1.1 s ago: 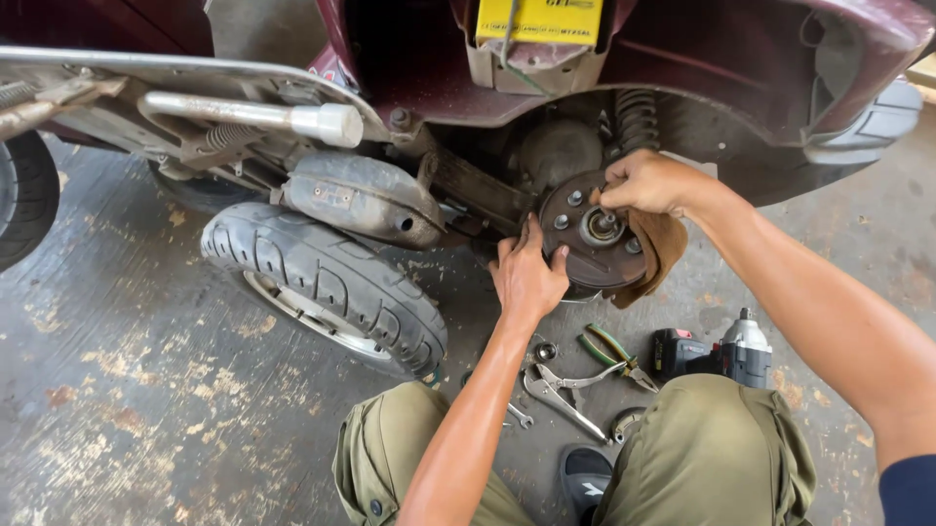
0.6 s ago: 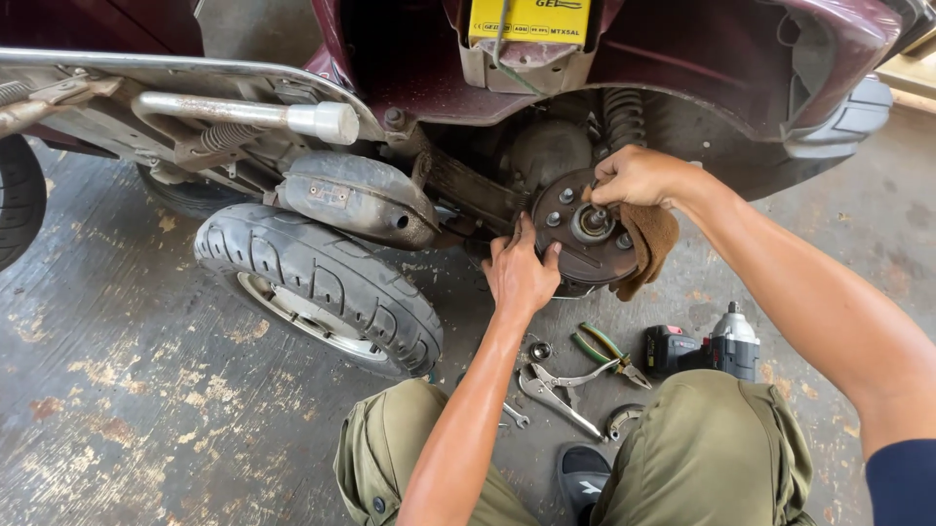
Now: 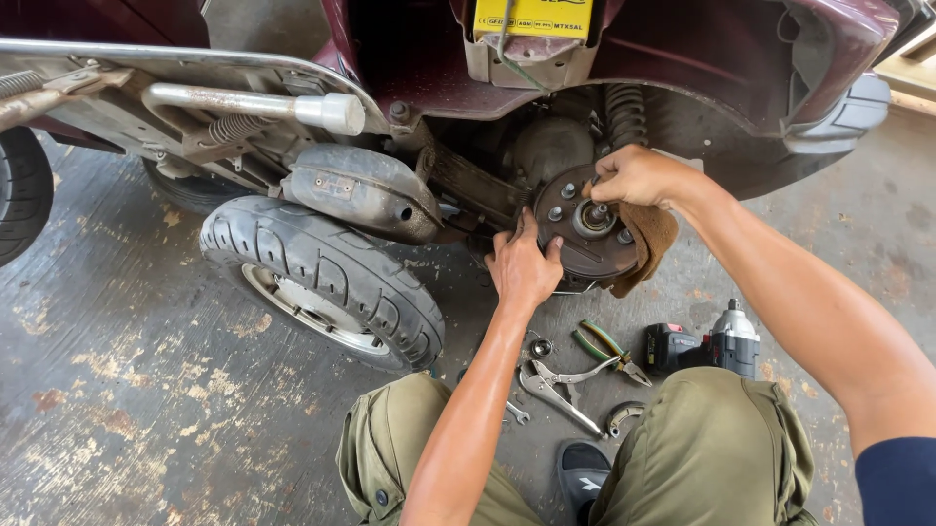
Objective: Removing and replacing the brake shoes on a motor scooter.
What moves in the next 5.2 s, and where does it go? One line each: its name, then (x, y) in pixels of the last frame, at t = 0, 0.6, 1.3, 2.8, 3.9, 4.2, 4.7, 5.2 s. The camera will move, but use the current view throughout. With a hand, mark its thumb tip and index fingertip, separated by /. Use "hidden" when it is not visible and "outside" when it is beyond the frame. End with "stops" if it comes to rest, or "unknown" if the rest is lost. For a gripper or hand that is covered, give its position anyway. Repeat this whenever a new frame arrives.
brown cleaning rag: (651, 238) (646, 241) (633, 235) (643, 251) (666, 264) (667, 270) (657, 270) (657, 239)
left hand: (559, 244)/(528, 213) (557, 243)/(527, 213) (583, 196)/(580, 186) (546, 239)/(529, 226) stops
right hand: (594, 195)/(607, 196) (590, 197)/(594, 193) (617, 175)/(604, 170) (602, 194)/(604, 191) (673, 211)/(667, 205) (643, 212)/(633, 188) (645, 212)/(622, 200) (649, 182)/(640, 165)

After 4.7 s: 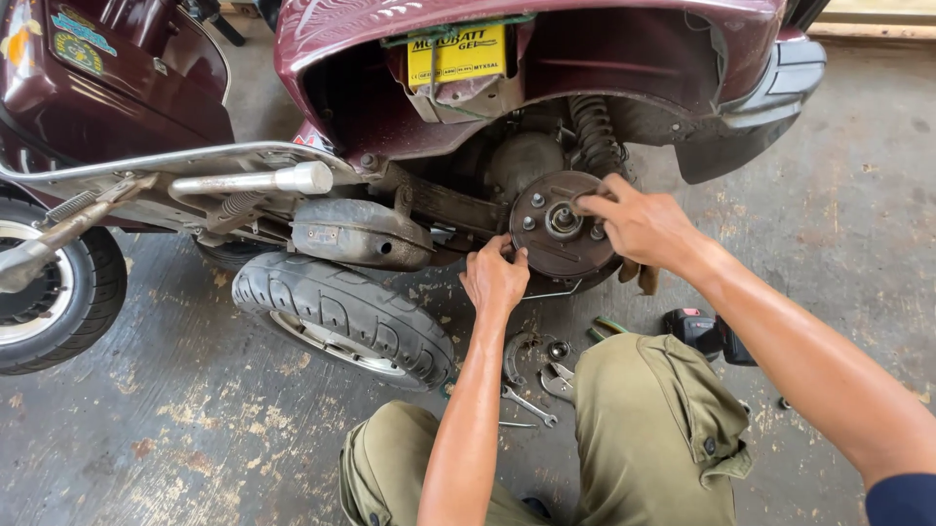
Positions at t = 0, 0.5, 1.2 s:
brown cleaning rag: (638, 269) (634, 237) (620, 269)
right hand: (615, 214)/(592, 206) (615, 184)/(604, 169) (577, 210)/(581, 207)

